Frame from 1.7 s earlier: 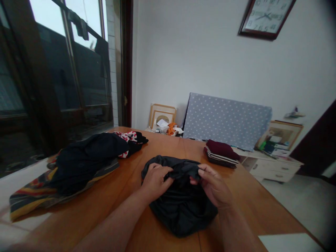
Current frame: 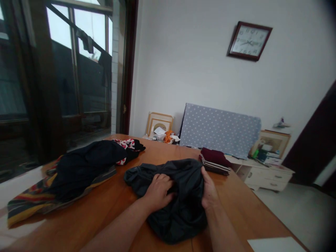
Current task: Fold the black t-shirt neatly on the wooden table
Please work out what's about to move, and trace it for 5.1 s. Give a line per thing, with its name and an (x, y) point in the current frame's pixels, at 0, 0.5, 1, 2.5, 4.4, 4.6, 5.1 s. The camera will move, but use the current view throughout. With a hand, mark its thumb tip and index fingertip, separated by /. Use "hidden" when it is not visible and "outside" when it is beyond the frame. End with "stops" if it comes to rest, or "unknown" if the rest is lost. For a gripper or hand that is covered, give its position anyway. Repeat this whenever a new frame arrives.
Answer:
black t-shirt: (176, 196) (170, 201) (176, 219) outside outside outside outside
left hand: (174, 195)/(175, 188) (171, 177)/(174, 179) (126, 193)/(131, 187) outside outside outside (136, 249)/(139, 227)
right hand: (200, 168)/(187, 168) (192, 165)/(186, 164) (234, 212)/(222, 206) outside outside outside outside

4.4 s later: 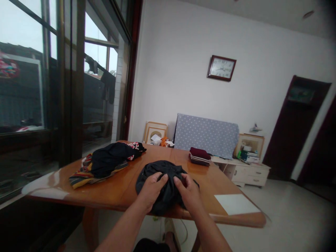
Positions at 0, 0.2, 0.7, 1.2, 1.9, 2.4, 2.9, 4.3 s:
black t-shirt: (167, 183) (167, 185) (170, 186) (166, 194) (167, 193) (169, 191) (169, 193) (181, 189)
left hand: (168, 176)/(170, 179) (170, 178)/(170, 182) (156, 171)/(155, 169) (164, 174)/(163, 173) (164, 176)/(163, 177) (171, 182)/(173, 186) (173, 173)/(169, 186) (175, 169)/(178, 169)
right hand: (177, 180)/(178, 181) (181, 181)/(181, 184) (192, 181)/(192, 180) (178, 186)/(178, 180) (192, 177)/(184, 176) (195, 175)/(187, 176) (173, 194)/(171, 184) (196, 179)/(200, 172)

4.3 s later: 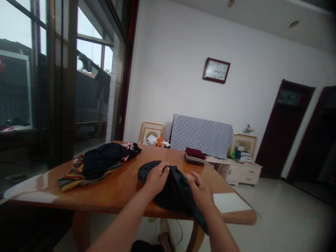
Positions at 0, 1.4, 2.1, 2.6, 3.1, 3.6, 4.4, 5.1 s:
black t-shirt: (174, 189) (176, 186) (175, 188) (175, 184) (174, 183) (180, 184) (172, 177) (169, 181)
left hand: (168, 169)/(171, 169) (156, 162)/(158, 164) (159, 176)/(164, 172) (153, 163)/(154, 164) (158, 149)/(158, 149) (165, 165)/(164, 167) (142, 145)/(141, 146) (144, 136)/(143, 138)

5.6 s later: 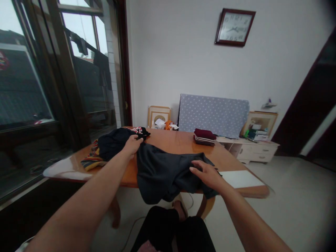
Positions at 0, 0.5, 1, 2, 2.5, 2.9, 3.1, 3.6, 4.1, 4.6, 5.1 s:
black t-shirt: (171, 172) (172, 172) (173, 174) (169, 164) (174, 148) (168, 148) (166, 149) (165, 162) (166, 160) (165, 161) (173, 172)
left hand: (144, 139)/(140, 137) (161, 165)/(160, 162) (159, 174)/(160, 176) (135, 131)/(136, 134) (135, 110)/(135, 114) (131, 106)/(132, 111) (132, 114)/(133, 118) (143, 117)/(146, 125) (150, 116)/(156, 122) (153, 127)/(153, 132) (165, 144)/(163, 143)
right hand: (192, 169)/(191, 162) (190, 183)/(188, 174) (196, 171)/(195, 174) (191, 185)/(191, 173) (220, 142)/(218, 140) (224, 136)/(222, 134) (223, 137)/(221, 136) (199, 155)/(198, 149) (172, 174)/(174, 162) (198, 152)/(195, 154) (208, 153)/(209, 151)

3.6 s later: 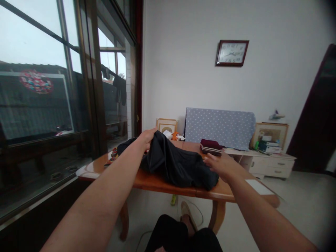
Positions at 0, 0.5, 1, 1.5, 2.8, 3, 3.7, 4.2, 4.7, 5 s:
black t-shirt: (176, 164) (177, 162) (177, 163) (183, 176) (182, 169) (180, 169) (177, 171) (176, 171) (179, 170) (179, 170)
left hand: (159, 127)/(161, 133) (165, 126)/(169, 131) (166, 135)/(166, 139) (175, 150)/(173, 149) (172, 154)/(172, 156) (171, 154)/(171, 157) (167, 161)/(162, 153) (163, 158)/(161, 150) (163, 158)/(161, 152) (166, 157)/(164, 152)
right hand: (205, 159)/(205, 155) (183, 174)/(184, 165) (204, 156)/(202, 158) (214, 159)/(215, 158) (203, 166)/(201, 168) (195, 163)/(192, 164) (192, 160)/(190, 159) (191, 171)/(189, 165) (199, 156)/(199, 158) (200, 154)/(201, 156)

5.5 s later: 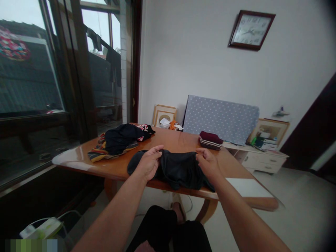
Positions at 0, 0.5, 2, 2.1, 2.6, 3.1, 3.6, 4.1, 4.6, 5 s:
black t-shirt: (176, 169) (174, 171) (173, 170) (173, 170) (176, 170) (173, 173) (175, 171) (181, 165) (179, 166) (178, 168)
left hand: (164, 154)/(163, 146) (173, 156)/(171, 158) (183, 166)/(179, 169) (184, 166)/(178, 169) (174, 160)/(171, 164) (180, 162)/(178, 168) (180, 179)/(181, 162) (144, 154)/(146, 152) (139, 140)/(139, 139) (155, 139)/(161, 140)
right hand: (197, 155)/(196, 150) (183, 153)/(184, 159) (185, 164)/(182, 166) (186, 163)/(183, 167) (202, 158)/(201, 162) (209, 189)/(208, 176) (207, 165)/(206, 167) (240, 160)/(239, 158) (231, 165)/(234, 161) (212, 163)/(209, 162)

